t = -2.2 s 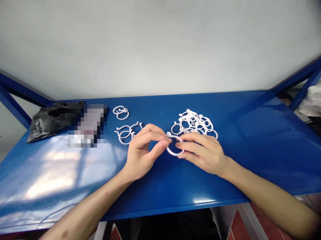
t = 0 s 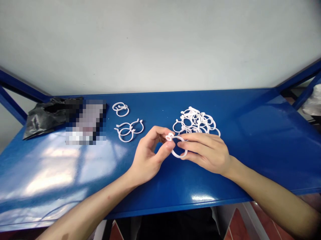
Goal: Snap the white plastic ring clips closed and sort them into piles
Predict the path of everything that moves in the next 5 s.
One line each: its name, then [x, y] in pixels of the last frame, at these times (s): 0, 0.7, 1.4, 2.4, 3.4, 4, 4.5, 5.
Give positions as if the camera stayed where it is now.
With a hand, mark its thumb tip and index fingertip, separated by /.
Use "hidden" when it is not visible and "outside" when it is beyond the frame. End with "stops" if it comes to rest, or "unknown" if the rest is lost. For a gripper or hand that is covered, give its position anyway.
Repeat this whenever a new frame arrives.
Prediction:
white plastic ring clip: [179, 147] [179, 148] [178, 147] [178, 141] [190, 123] hidden hidden hidden
white plastic ring clip: [118, 107] [118, 107] [118, 107] [118, 107] [118, 107] [136, 112] [149, 117] [170, 134]
white plastic ring clip: [122, 111] [122, 111] [122, 111] [122, 111] [122, 111] hidden hidden [168, 146]
left hand: [174, 141]/[172, 137] [175, 145]/[174, 138] [176, 147]/[176, 138] [175, 134]/[173, 130] [149, 116]/[150, 109] [128, 117]/[130, 112] [151, 121]/[152, 117] [170, 133]/[169, 129]
right hand: [180, 154]/[180, 147] [180, 154]/[178, 147] [179, 153]/[178, 145] [181, 147]/[175, 136] [193, 123]/[186, 121] [191, 124]/[188, 118] [187, 132]/[182, 128] [178, 143]/[176, 134]

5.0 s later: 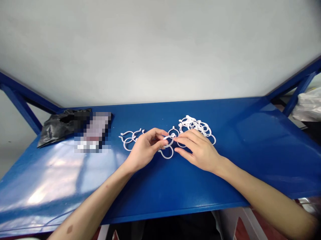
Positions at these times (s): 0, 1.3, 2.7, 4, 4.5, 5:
white plastic ring clip: [168, 140] [180, 151] [176, 148] hidden hidden hidden
white plastic ring clip: [167, 151] [148, 133] [148, 133] [170, 146] [174, 146] [174, 148]
left hand: [168, 140]/[168, 136] [166, 145]/[172, 143] [172, 146]/[170, 141] [166, 139]/[164, 144] [174, 146]/[177, 146] [171, 146]/[174, 149]
right hand: [176, 148]/[175, 140] [181, 148]/[173, 137] [179, 150]/[173, 148] [175, 149]/[175, 139] [180, 144]/[178, 143] [179, 149]/[176, 152]

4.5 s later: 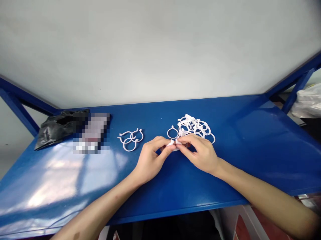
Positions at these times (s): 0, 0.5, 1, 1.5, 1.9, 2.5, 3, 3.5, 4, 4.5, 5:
white plastic ring clip: [174, 145] [173, 148] [183, 140] hidden hidden hidden hidden hidden hidden hidden hidden
white plastic ring clip: [137, 136] [137, 136] [142, 133] [147, 130] [172, 145] [173, 149] [190, 127] hidden hidden hidden hidden
white plastic ring clip: [129, 145] [129, 145] [135, 144] [140, 144] [140, 144] [138, 144] [139, 144] [165, 142] [174, 144] [173, 147] [193, 126]
left hand: [174, 145]/[177, 146] [170, 145]/[173, 149] [152, 131]/[154, 128] [146, 126]/[147, 123] [170, 146]/[168, 139] [173, 148]/[173, 151] [138, 137]/[146, 134] [161, 136]/[158, 139] [170, 141]/[168, 138] [172, 146]/[174, 148] [131, 131]/[136, 126]
right hand: [179, 144]/[177, 143] [178, 149]/[175, 151] [182, 137]/[178, 138] [181, 141]/[177, 140] [177, 149]/[175, 142] [178, 152]/[173, 152] [189, 127]/[185, 123] [175, 150]/[174, 141] [179, 146]/[173, 140] [181, 151]/[171, 150] [192, 125]/[187, 122]

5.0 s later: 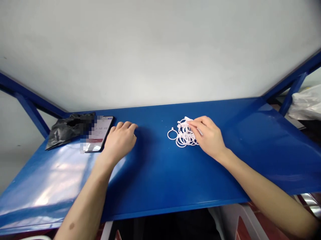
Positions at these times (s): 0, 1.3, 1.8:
white plastic ring clip: hidden [174, 140] [171, 146]
left hand: [134, 133]/[138, 128] [167, 141]/[170, 139] [168, 144]/[169, 148]
right hand: [190, 126]/[186, 124] [180, 146]/[174, 140] [178, 149]/[172, 149]

